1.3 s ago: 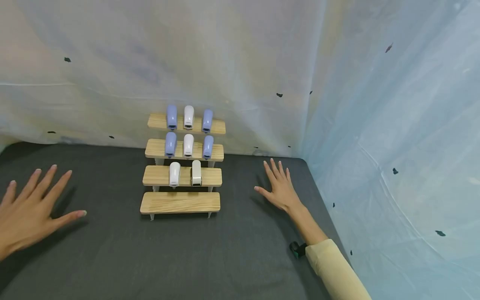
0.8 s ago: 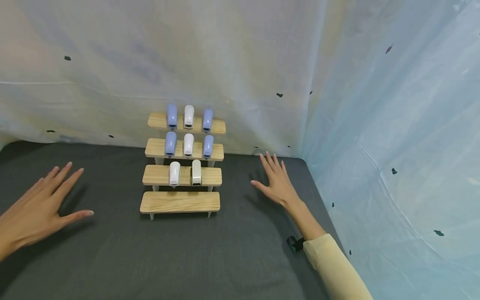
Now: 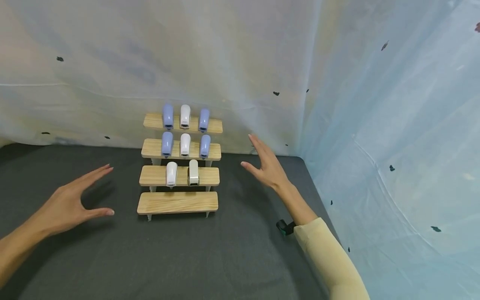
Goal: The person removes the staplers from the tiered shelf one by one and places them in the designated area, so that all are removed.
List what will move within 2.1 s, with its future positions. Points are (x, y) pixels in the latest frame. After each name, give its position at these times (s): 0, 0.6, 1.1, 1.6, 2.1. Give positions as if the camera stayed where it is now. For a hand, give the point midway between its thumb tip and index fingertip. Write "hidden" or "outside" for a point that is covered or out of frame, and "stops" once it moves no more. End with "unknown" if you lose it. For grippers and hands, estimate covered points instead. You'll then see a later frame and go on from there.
left hand: (108, 192) (125, 198) (132, 199) (139, 201) (140, 202)
right hand: (243, 149) (238, 135) (230, 126) (217, 121) (206, 118)

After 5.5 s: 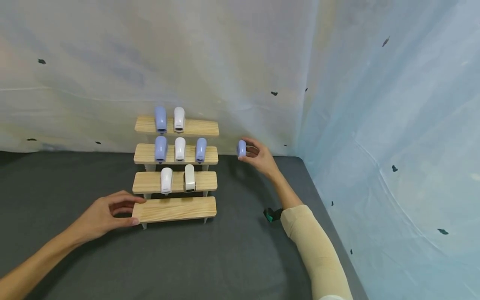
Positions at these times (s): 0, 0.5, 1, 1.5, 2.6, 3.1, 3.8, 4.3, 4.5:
small blue stapler: (241, 149) (242, 154) (240, 158) (237, 160) stops
right hand: (238, 148) (239, 154) (236, 158) (233, 160) (234, 154) (236, 144) (225, 129) (205, 121) (198, 120)

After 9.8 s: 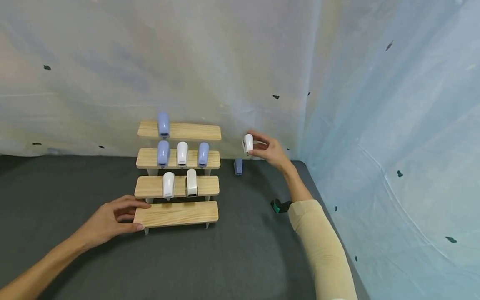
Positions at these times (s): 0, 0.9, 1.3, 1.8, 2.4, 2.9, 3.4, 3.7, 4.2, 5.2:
small white stapler: (247, 144) (249, 157) (249, 161) (247, 166) stops
right hand: (246, 143) (247, 157) (247, 160) (245, 164) (245, 165) (248, 161) (250, 156) (248, 152) (245, 148) (224, 133)

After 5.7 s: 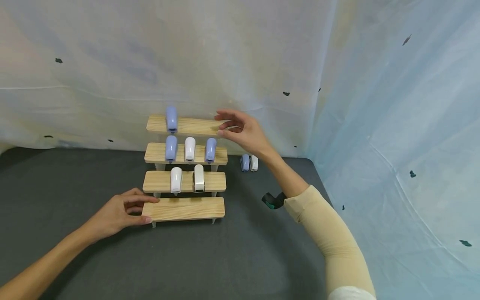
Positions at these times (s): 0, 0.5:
right hand: (215, 122) (196, 118)

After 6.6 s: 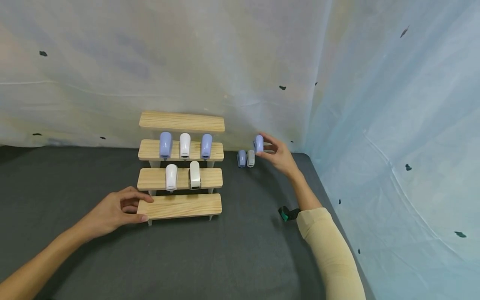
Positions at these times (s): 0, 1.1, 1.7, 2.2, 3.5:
small blue stapler: (258, 144) (262, 156) (261, 158) stops
right hand: (255, 143) (260, 154) stops

